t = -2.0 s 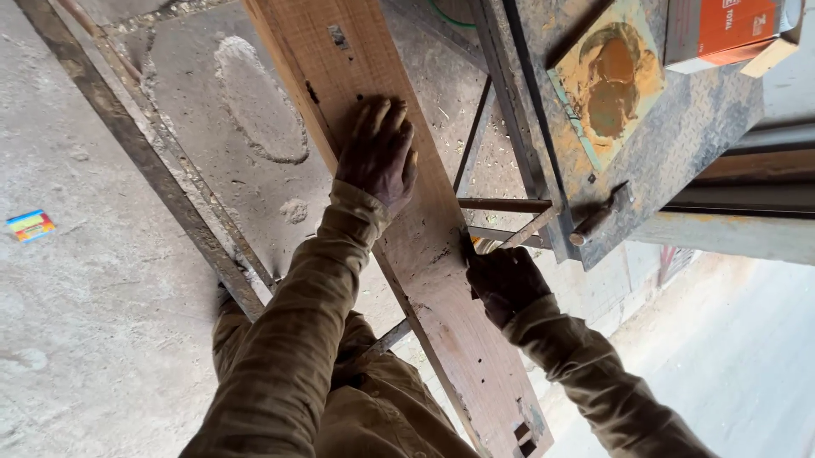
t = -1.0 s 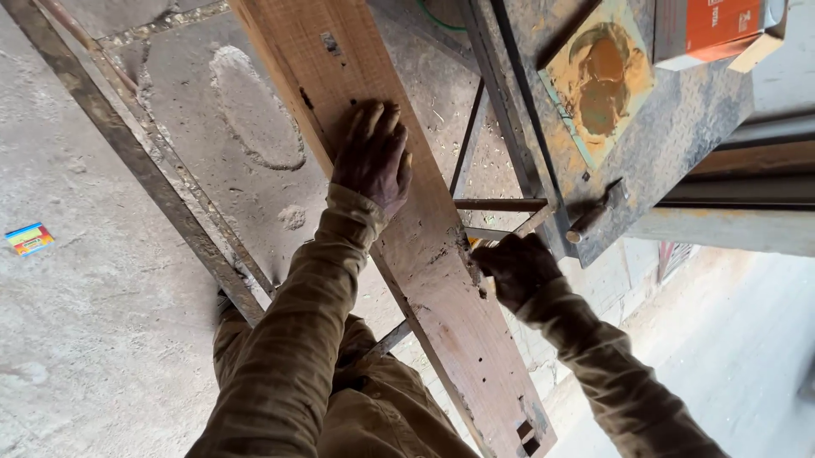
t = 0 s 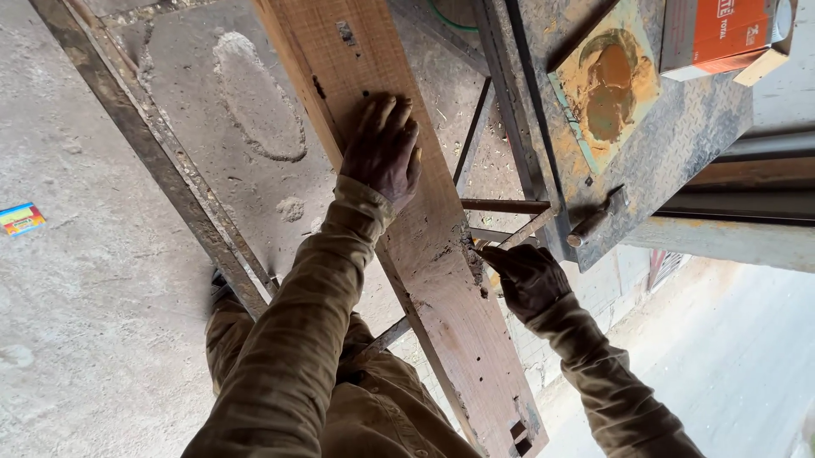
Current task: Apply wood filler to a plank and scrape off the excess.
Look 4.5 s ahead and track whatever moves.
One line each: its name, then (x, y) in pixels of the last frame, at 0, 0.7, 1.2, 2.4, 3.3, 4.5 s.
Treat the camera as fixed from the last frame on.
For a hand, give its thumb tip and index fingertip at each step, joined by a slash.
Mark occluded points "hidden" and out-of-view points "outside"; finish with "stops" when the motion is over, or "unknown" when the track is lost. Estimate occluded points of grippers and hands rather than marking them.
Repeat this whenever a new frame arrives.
flat metal scraper blade: (480, 254) (471, 248) (472, 263) (470, 255) (484, 290) (526, 304)
left hand: (418, 145)/(412, 122) (414, 147)/(407, 120) (416, 148)/(408, 123) (417, 140)/(411, 116) (421, 134)/(417, 110) (450, 125)/(453, 99)
right hand: (505, 264)/(481, 246) (481, 273)/(471, 258) (488, 274)/(477, 273) (502, 292)/(476, 284) (493, 300)/(479, 289) (544, 312)/(537, 294)

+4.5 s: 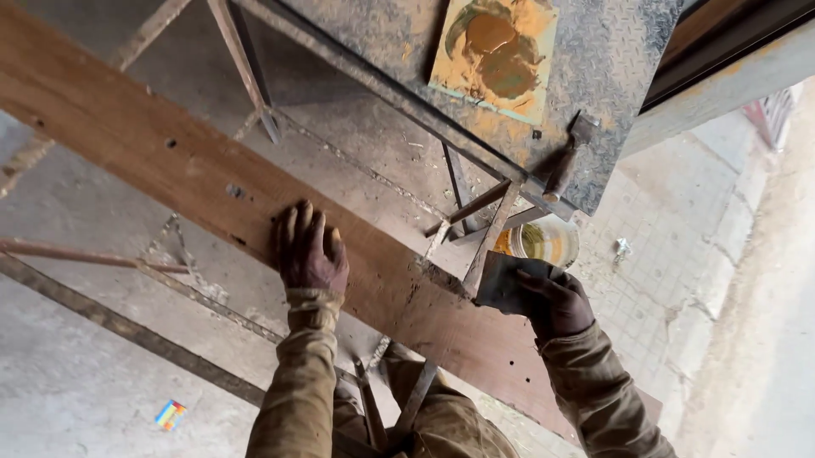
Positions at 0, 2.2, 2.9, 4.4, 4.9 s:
flat metal scraper blade: (509, 282) (508, 38) (498, 58) (504, 73) (519, 71)
left hand: (335, 228)/(321, 213) (395, 221)/(377, 198) (466, 122)/(434, 92) (454, 132)/(432, 98) (451, 131)/(432, 96)
right hand: (526, 279)/(514, 266) (501, 42)/(504, 53) (492, 70)/(491, 70) (507, 82)/(490, 76) (519, 83)/(499, 79)

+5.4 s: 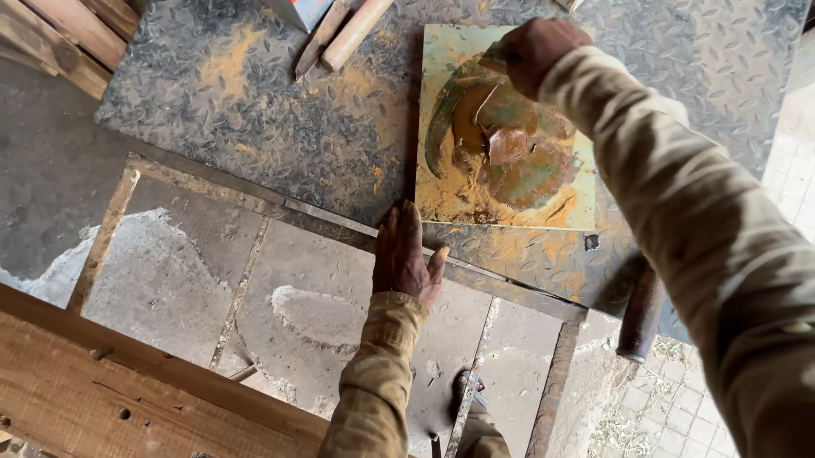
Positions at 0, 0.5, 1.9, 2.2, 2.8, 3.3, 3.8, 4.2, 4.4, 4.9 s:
flat metal scraper blade: (494, 57) (475, 71) (514, 184) (589, 75) (559, 70) (574, 74) (517, 127) (508, 131) (501, 145) (505, 129)
right hand: (492, 63)/(491, 64) (491, 85)/(494, 88) (528, 184)/(515, 171) (603, 75)/(597, 55) (570, 62)/(564, 66) (585, 69)/(575, 73) (533, 128)/(527, 126) (528, 126)/(504, 129) (536, 142)/(487, 147) (524, 131)/(503, 131)

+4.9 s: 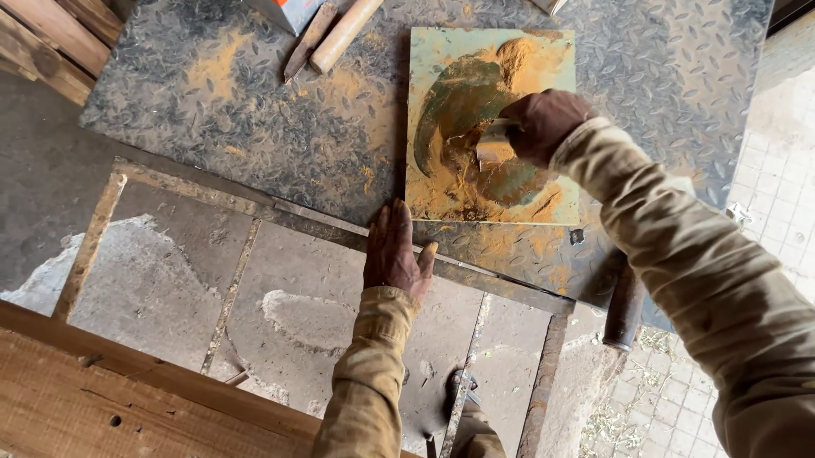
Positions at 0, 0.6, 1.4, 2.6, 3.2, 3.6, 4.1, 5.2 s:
flat metal scraper blade: (497, 129) (491, 135) (496, 139) (485, 166) (479, 135) (469, 159) (486, 171) (574, 170)
right hand: (515, 130)/(495, 130) (512, 132)/(476, 137) (495, 148)/(486, 155) (513, 158)/(481, 161) (492, 125)/(474, 133) (475, 159)/(451, 173) (478, 185)/(482, 177) (571, 162)/(571, 161)

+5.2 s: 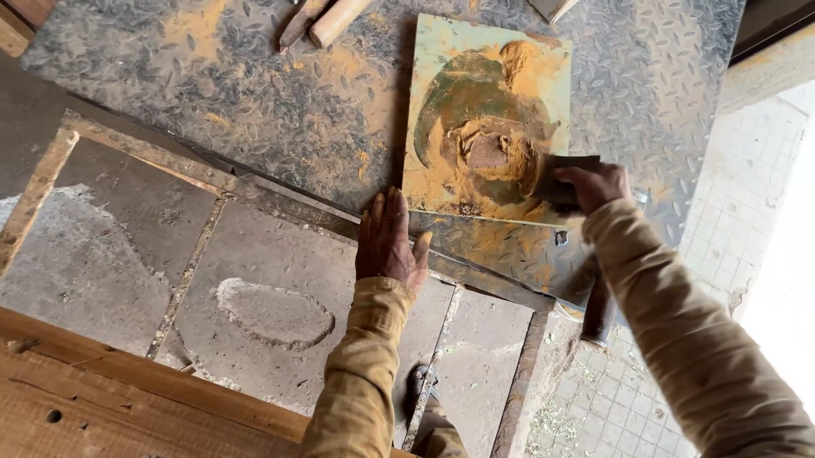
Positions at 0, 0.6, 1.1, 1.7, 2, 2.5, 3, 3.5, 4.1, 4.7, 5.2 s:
flat metal scraper blade: (562, 178) (525, 159) (484, 117) (494, 148) (479, 92) (451, 121) (454, 133) (482, 110) (465, 135) (467, 157) (529, 107)
right hand: (561, 170)/(559, 169) (527, 152)/(523, 155) (499, 115)/(486, 103) (501, 149)/(471, 148) (480, 93)/(487, 106) (461, 117)/(464, 129) (456, 140)/(466, 146) (489, 108)/(484, 118) (489, 123)/(463, 120) (473, 163)/(454, 152) (543, 104)/(521, 117)

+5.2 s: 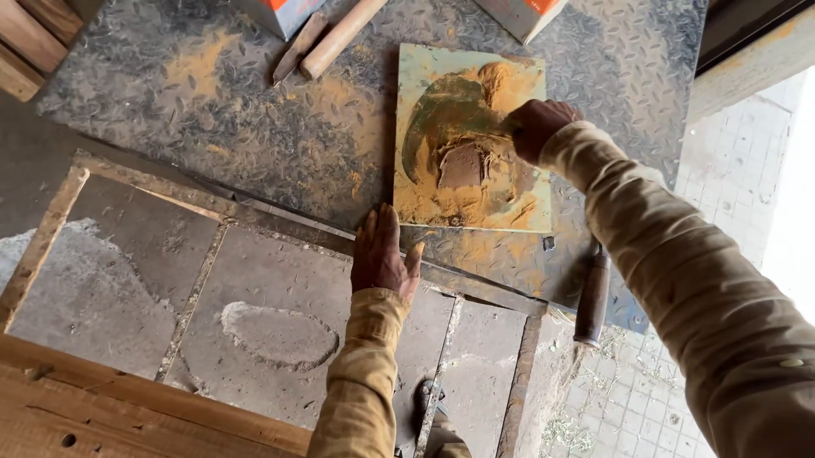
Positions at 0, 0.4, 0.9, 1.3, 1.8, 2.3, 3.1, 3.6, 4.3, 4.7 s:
flat metal scraper blade: (509, 129) (507, 175) (542, 211) (519, 200) (496, 181) (480, 156) (453, 121) (459, 120) (439, 149) (443, 164)
right hand: (522, 126)/(503, 138) (516, 166)/(504, 173) (549, 201)/(542, 207) (524, 194)/(522, 201) (502, 172)/(502, 182) (491, 146)/(490, 146) (480, 125)/(472, 129) (474, 131)/(473, 141) (459, 146)/(466, 160) (446, 173)/(437, 177)

